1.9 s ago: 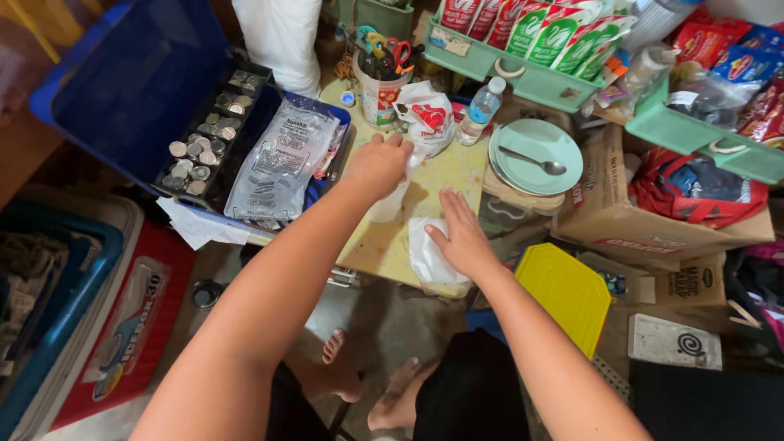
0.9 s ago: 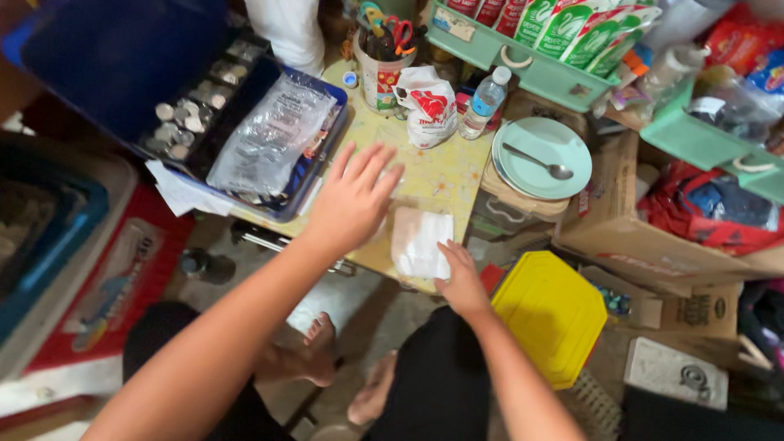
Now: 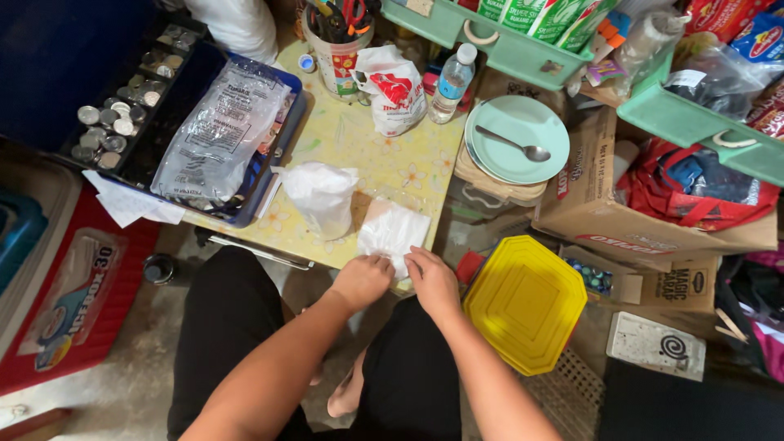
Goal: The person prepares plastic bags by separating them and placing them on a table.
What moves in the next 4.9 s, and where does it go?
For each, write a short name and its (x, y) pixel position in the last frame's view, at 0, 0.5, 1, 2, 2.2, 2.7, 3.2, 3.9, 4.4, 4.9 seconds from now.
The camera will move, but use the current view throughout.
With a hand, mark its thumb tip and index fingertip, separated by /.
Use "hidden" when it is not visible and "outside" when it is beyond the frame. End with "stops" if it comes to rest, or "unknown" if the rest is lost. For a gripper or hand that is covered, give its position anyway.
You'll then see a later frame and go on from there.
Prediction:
clear plastic bag: hidden (385, 236) (374, 240) (293, 304) (306, 309) (289, 350) (301, 335) (297, 339) (301, 351) (278, 401)
left hand: (383, 277)/(383, 270) (382, 268)/(380, 267) (364, 274)/(363, 268) (314, 351)/(297, 346) (316, 381)/(292, 377) (275, 295)/(297, 296) (267, 317)/(267, 287) (269, 301)/(274, 282) (269, 297)/(275, 290) (258, 306)/(261, 310)
right hand: (408, 263)/(408, 258) (399, 289)/(401, 250) (385, 269)/(395, 240) (334, 265)/(300, 270) (336, 256)/(326, 247) (320, 329)/(305, 321) (348, 309)/(340, 300) (359, 296)/(360, 289) (356, 298)/(358, 296) (352, 331)/(355, 343)

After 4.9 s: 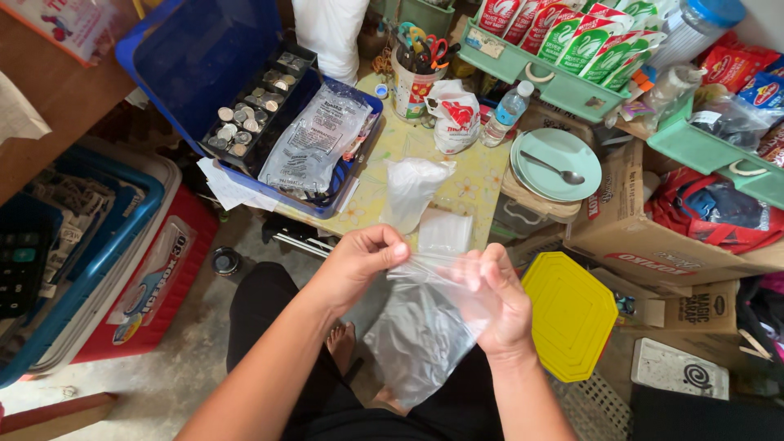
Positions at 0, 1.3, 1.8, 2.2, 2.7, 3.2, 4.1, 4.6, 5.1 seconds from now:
clear plastic bag: (423, 321) (422, 206) (422, 202) (423, 206) (417, 195) (414, 197) (410, 202) (408, 186) (408, 196)
left hand: (406, 250)/(402, 256) (410, 174)/(409, 178) (399, 163)/(399, 168) (393, 179)/(396, 180) (386, 203)/(391, 205) (383, 200)/(381, 207) (380, 225)/(375, 213) (395, 218)/(389, 179) (387, 231)/(393, 200)
right hand: (492, 264)/(489, 277) (461, 174)/(459, 175) (442, 171)/(443, 174) (440, 184)/(433, 181) (424, 204)/(418, 203) (419, 205)/(413, 205) (411, 230)/(412, 220) (403, 223)/(418, 191) (399, 231)/(412, 218)

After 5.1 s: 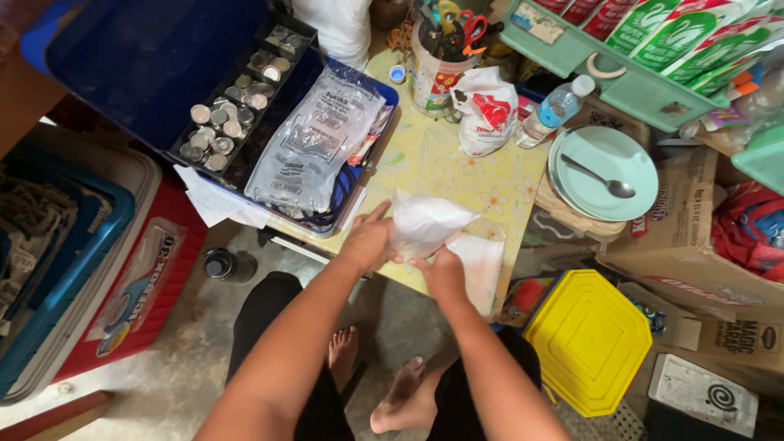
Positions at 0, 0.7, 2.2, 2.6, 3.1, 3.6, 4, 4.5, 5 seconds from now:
clear plastic bag: hidden hidden hidden hidden (480, 283) (452, 317) (445, 319) (428, 349) (389, 317)
stack of folded plastic bags: (475, 269) (475, 269) (486, 279) (482, 278) (477, 272) (470, 263) (480, 277) (494, 328) (494, 328)
left hand: (397, 264)/(405, 225) (423, 321)/(423, 310) (468, 310)/(469, 307) (468, 314)/(462, 306) (463, 311)/(463, 310) (419, 293)/(411, 298) (414, 303)/(397, 300) (420, 323)/(408, 316) (319, 291)/(308, 287)
right hand: (411, 261)/(426, 244) (492, 324)/(492, 287) (474, 320)/(495, 290) (473, 321)/(492, 293) (472, 306)/(484, 276) (483, 287)/(483, 263) (473, 308)/(483, 266) (445, 320)/(446, 310) (466, 305)/(464, 293)

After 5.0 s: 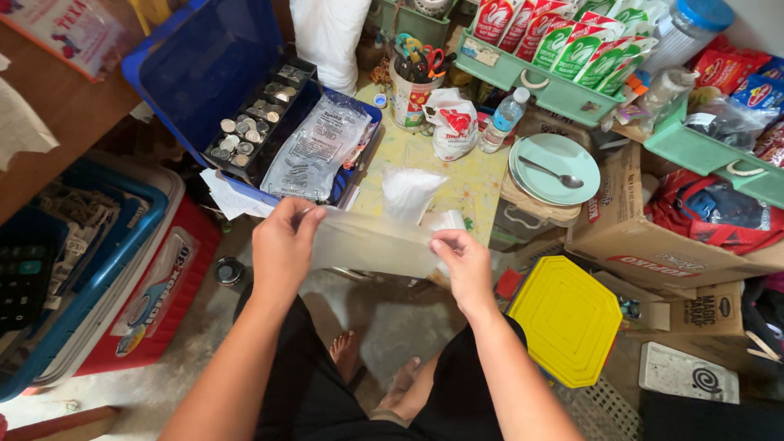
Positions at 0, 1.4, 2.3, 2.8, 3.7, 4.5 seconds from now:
clear plastic bag: (374, 245) (407, 253) (415, 255) (407, 252) (417, 221) (407, 204)
left hand: (321, 210)/(313, 210) (393, 236)/(388, 233) (404, 232)/(398, 241) (391, 219)/(387, 230) (402, 198)/(399, 202) (394, 179)/(393, 187)
right hand: (435, 243)/(433, 236) (434, 253)/(429, 243) (470, 240)/(471, 242) (461, 236)/(464, 249) (459, 188)/(459, 194) (436, 189)/(433, 184)

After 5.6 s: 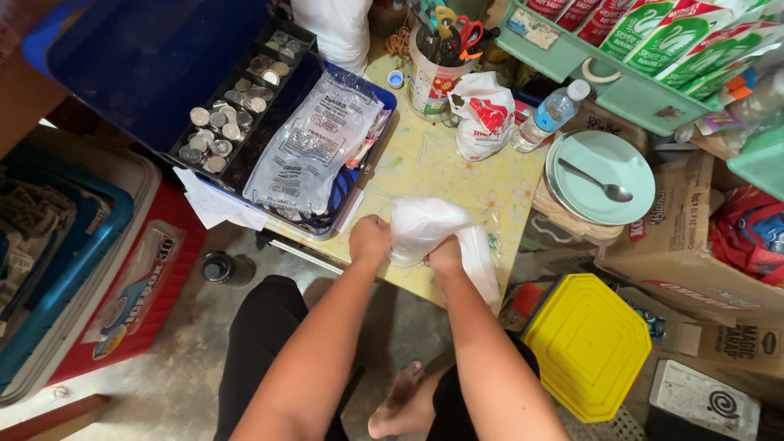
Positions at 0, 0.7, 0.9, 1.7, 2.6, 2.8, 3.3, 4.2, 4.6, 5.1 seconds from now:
clear plastic bag: hidden hidden hidden hidden hidden hidden hidden hidden (492, 296) (478, 304)
stack of folded plastic bags: (478, 263) (478, 263) (478, 263) (478, 263) (478, 263) (478, 263) (478, 263) (509, 282) (482, 271) (469, 275)
left hand: (387, 225)/(384, 227) (386, 255)/(381, 233) (383, 254)/(379, 234) (410, 251)/(406, 195) (399, 273)/(406, 232) (394, 270)/(402, 220) (440, 317)/(441, 308) (509, 327)/(506, 320) (505, 332)/(503, 329) (466, 318)/(460, 313)
right hand: (428, 234)/(421, 240) (420, 255)/(424, 241) (419, 254)/(425, 239) (438, 247)/(446, 201) (410, 267)/(424, 255) (409, 267)/(427, 254) (495, 320)/(495, 298) (503, 331)/(517, 308) (497, 311)/(496, 295) (499, 300)/(500, 295)

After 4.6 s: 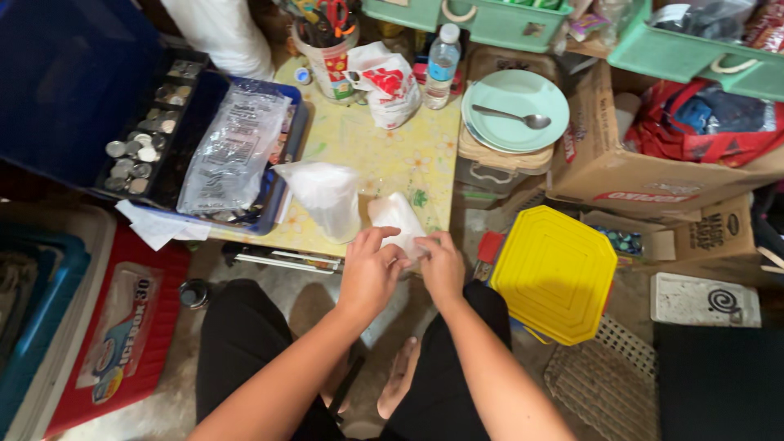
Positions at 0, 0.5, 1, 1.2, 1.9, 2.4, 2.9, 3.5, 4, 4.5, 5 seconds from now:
clear plastic bag: (402, 239) (383, 248) (353, 249) (342, 262) (319, 269) (303, 271) (284, 276) (286, 289) (286, 278) (294, 240) (310, 206)
stack of folded plastic bags: (397, 222) (381, 231) stops
left hand: (405, 264)/(401, 261) (349, 256)/(347, 253) (272, 248)/(271, 250) (309, 277)/(285, 235) (284, 265)/(285, 263) (266, 273)/(266, 257) (247, 265)/(252, 258) (222, 256)/(226, 263) (258, 254)/(257, 267) (246, 205)/(253, 202) (283, 165)/(280, 155)
right hand: (423, 256)/(418, 241) (417, 244)/(418, 239) (431, 244)/(424, 244) (389, 248)/(389, 249) (351, 266)/(353, 256) (342, 267)/(348, 257) (333, 266)/(339, 272) (333, 259)/(345, 272) (325, 232)/(332, 252) (340, 205)/(338, 214) (353, 163)/(350, 172)

